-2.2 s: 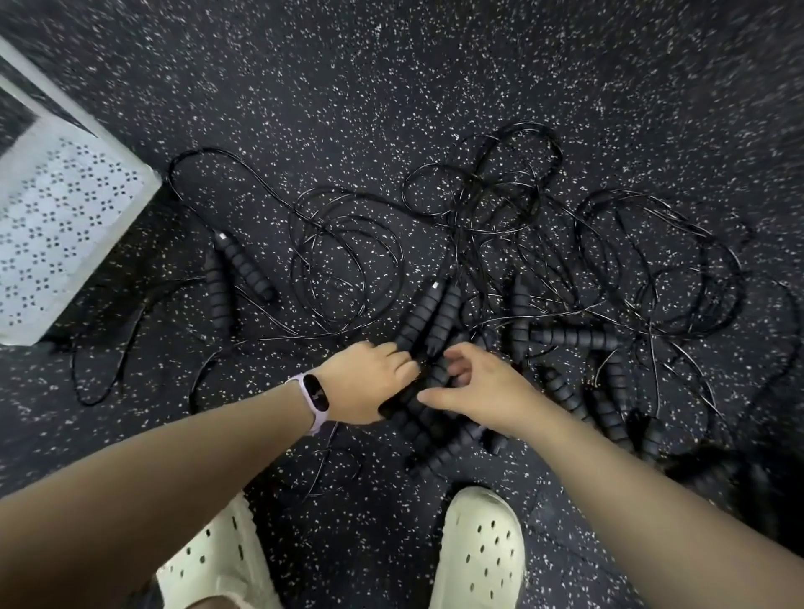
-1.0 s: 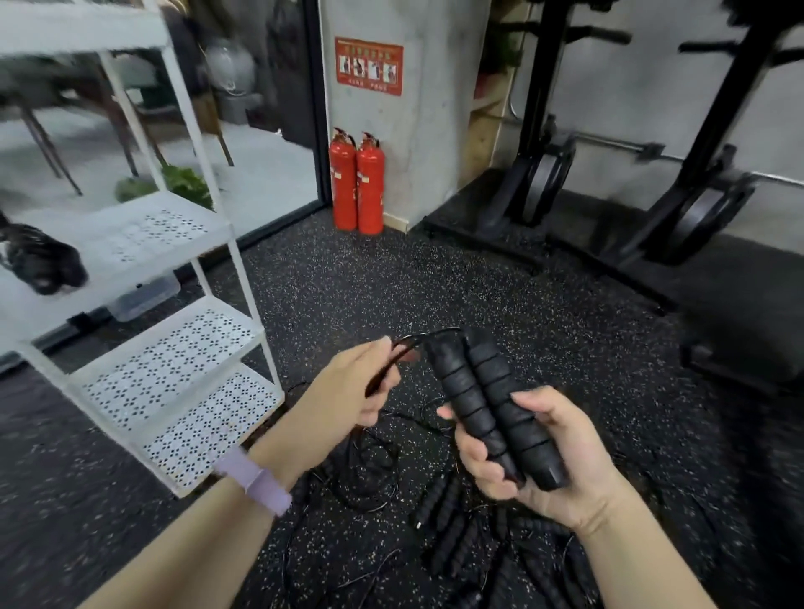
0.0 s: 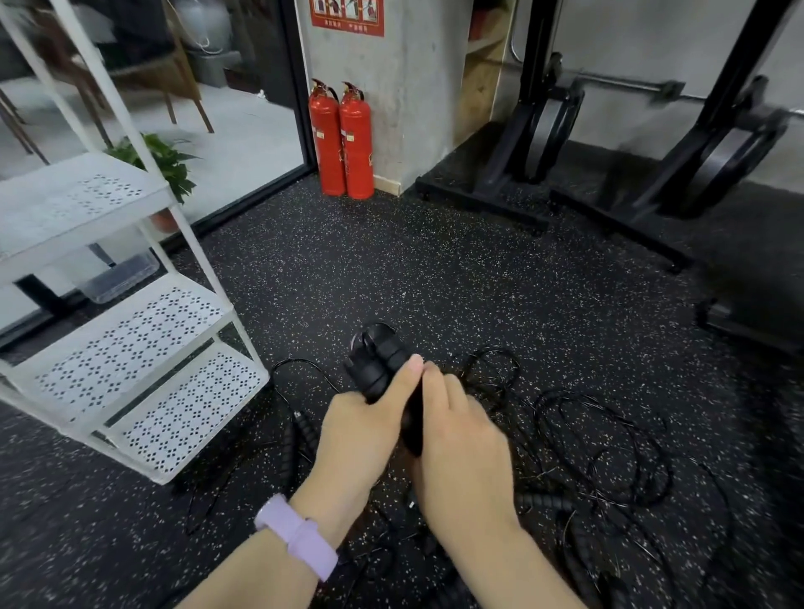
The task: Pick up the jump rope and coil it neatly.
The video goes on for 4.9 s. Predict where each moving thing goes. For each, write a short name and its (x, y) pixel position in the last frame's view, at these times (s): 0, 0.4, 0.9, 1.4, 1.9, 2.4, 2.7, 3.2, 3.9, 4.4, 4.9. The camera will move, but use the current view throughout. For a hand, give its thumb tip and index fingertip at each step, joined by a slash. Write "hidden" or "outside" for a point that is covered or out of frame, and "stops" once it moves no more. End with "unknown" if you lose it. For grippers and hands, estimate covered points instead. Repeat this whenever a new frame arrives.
black jump rope with foam handles: (389, 377) (407, 388) (396, 378) (385, 376) (383, 376) (371, 376) (374, 377) (384, 360) (372, 378) (374, 360) (373, 343)
left hand: (418, 354)/(415, 418) (421, 358)/(428, 394) (393, 354)/(405, 405) (399, 364)/(396, 396) (389, 350)/(360, 399) (395, 368)/(388, 397) (394, 366)/(390, 394) (382, 378)/(376, 402) (390, 378)/(384, 392) (387, 356)/(372, 398) (384, 349)/(374, 409)
right hand: (414, 448)/(426, 378) (432, 366)/(367, 427) (393, 405)/(394, 418) (371, 404)/(413, 422) (387, 380)/(376, 417) (358, 414)/(402, 405) (396, 357)/(348, 426) (383, 383)/(403, 392) (398, 365)/(341, 438) (399, 354)/(365, 389) (394, 364)/(393, 380)

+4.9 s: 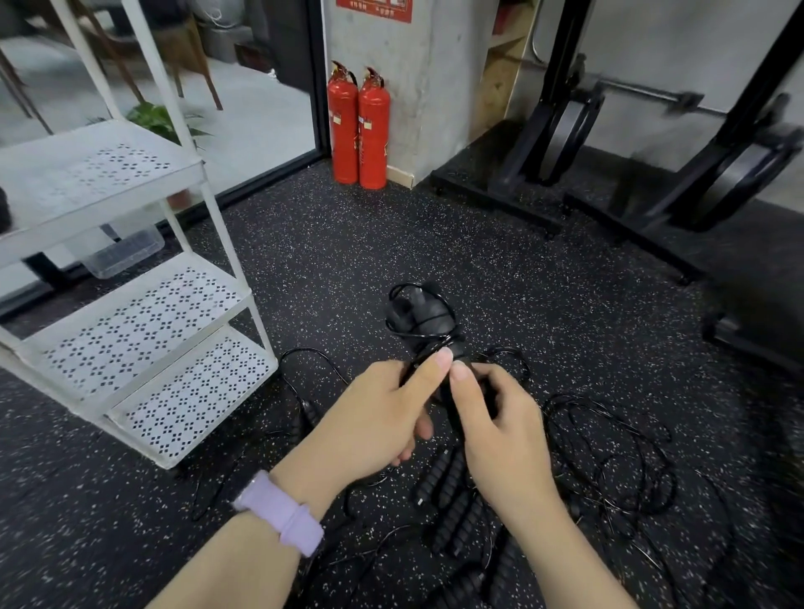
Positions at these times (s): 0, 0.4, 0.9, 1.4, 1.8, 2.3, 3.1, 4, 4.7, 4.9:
black jump rope with foam handles: (433, 342) (439, 347) (429, 359) (447, 344) (450, 363) (436, 349) (445, 340) (442, 362) (408, 364) (411, 364)
left hand: (449, 348)/(429, 410) (465, 347)/(460, 396) (453, 373)/(448, 408) (461, 343)/(444, 414) (448, 363)/(426, 430) (435, 342)/(417, 395) (449, 357)/(422, 409) (444, 365)/(440, 407) (428, 357)/(397, 406) (419, 357)/(405, 395)
right hand: (463, 366)/(449, 381) (434, 388)/(466, 367) (465, 363)/(401, 424) (477, 348)/(436, 381) (443, 393)/(488, 382) (476, 359)/(465, 385) (461, 366)/(438, 377) (472, 357)/(403, 410) (404, 411)/(448, 360) (426, 390)/(419, 383)

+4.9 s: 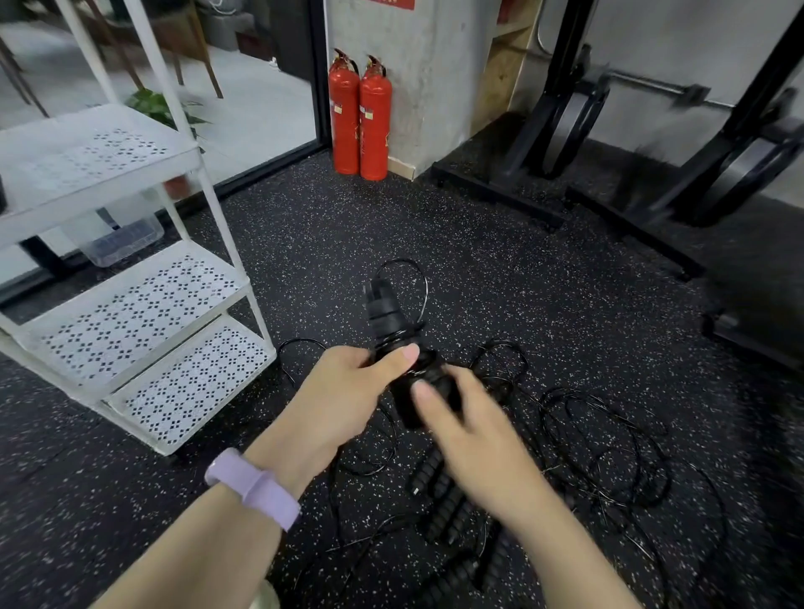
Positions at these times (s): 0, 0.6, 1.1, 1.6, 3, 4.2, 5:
black jump rope with foam handles: (404, 352) (433, 338) (406, 355) (431, 344) (405, 460) (437, 378) (426, 500)
left hand: (413, 344)/(398, 382) (429, 343)/(413, 387) (422, 345)/(395, 385) (426, 352)/(433, 364) (420, 442)/(406, 434) (417, 400)/(382, 418) (458, 446)/(385, 433)
right hand: (419, 377)/(412, 371) (463, 353)/(420, 374) (404, 400)/(436, 356) (463, 345)/(403, 380) (418, 473)/(413, 428) (453, 394)/(469, 419) (462, 506)/(442, 499)

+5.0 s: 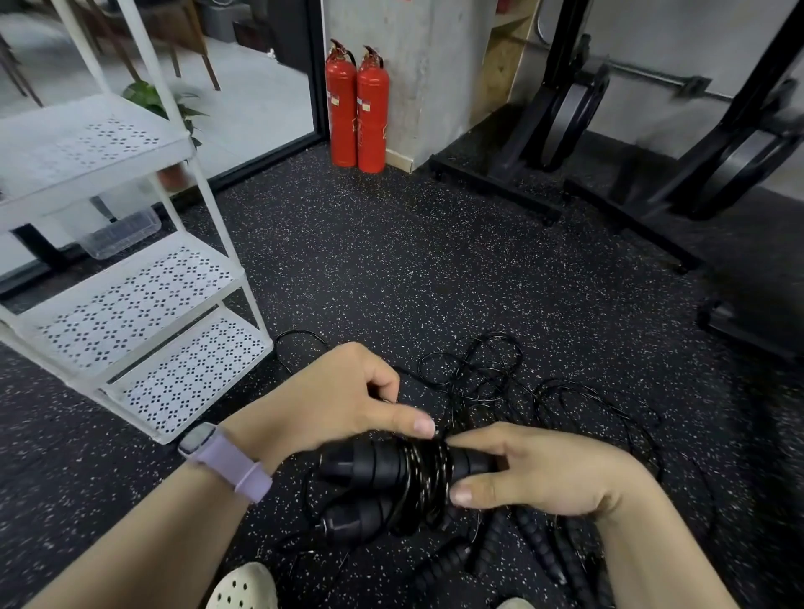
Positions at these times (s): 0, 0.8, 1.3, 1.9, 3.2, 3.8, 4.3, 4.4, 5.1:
black jump rope with foam handles: (408, 480) (435, 337) (453, 341) (435, 361) (438, 358) (430, 380) (437, 366) (438, 366) (448, 370)
left hand: (438, 426)/(371, 416) (388, 351)/(393, 370) (371, 324)/(375, 359) (406, 333)/(417, 333) (412, 348)/(429, 330) (390, 353)/(404, 358) (402, 341)/(420, 315) (402, 336)/(418, 319) (421, 363)/(417, 337)
right hand: (444, 486)/(426, 480) (464, 357)/(442, 373) (476, 352)/(468, 374) (449, 377)/(457, 399) (460, 365)/(445, 385) (459, 378)/(436, 389) (466, 366)/(445, 391) (469, 365)/(449, 388) (480, 375)/(453, 389)

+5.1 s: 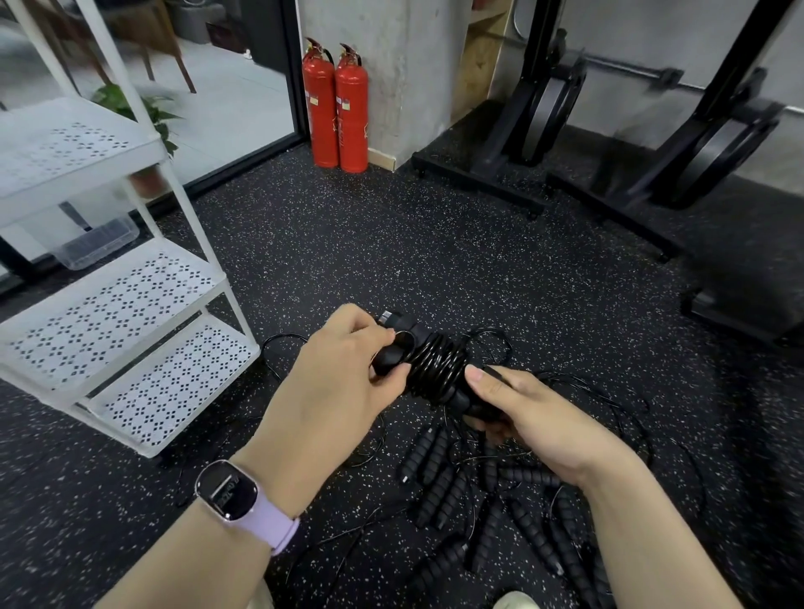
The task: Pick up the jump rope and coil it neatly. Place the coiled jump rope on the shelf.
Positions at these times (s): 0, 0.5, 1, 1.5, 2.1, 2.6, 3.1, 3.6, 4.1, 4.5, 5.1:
black jump rope with foam handles: (435, 367) (433, 374) (427, 388) (421, 383) (429, 373) (433, 376) (444, 339) (444, 321) (419, 322) (337, 308) hidden
left hand: (407, 362)/(402, 335) (407, 360)/(410, 346) (401, 356)/(393, 367) (378, 328)/(395, 358) (405, 345)/(400, 349) (399, 340)/(407, 337) (417, 338)/(416, 336) (460, 367)/(446, 375) (416, 354)/(399, 347) (347, 318)/(366, 332) unknown
right hand: (467, 370)/(441, 386) (458, 373)/(447, 410) (450, 379)/(437, 417) (447, 374)/(424, 408) (455, 365)/(429, 397) (456, 369)/(433, 402) (471, 338)/(435, 366) (475, 338)/(436, 355) (450, 332)/(398, 352) (422, 309)/(350, 365) unknown

